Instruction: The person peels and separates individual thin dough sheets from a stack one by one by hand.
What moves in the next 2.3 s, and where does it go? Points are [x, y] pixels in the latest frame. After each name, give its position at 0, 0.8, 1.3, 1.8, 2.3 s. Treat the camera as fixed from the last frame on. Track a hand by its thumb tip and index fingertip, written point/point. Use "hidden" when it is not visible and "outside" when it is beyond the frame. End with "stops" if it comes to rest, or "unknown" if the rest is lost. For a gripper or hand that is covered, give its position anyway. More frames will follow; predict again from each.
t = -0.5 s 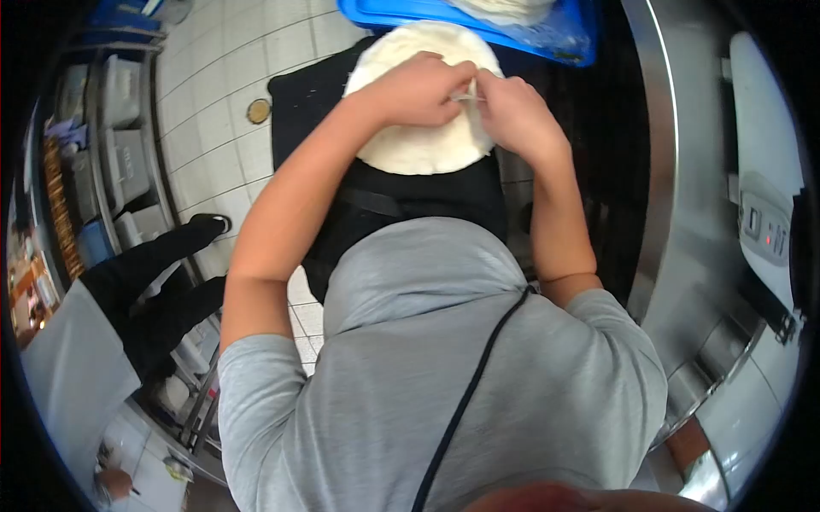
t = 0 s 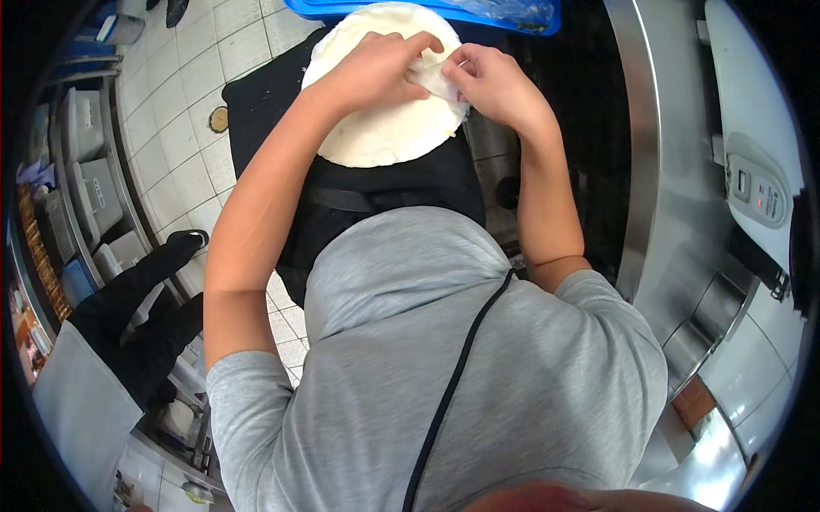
left hand: [420, 89]/[429, 60] [419, 86]/[425, 73] [415, 82]/[423, 71] [410, 85]/[423, 72] [405, 115]/[379, 86]
right hand: [443, 73]/[450, 68] [430, 91]/[439, 79] [424, 102]/[437, 94] [420, 103]/[432, 98] [417, 91]/[429, 97]

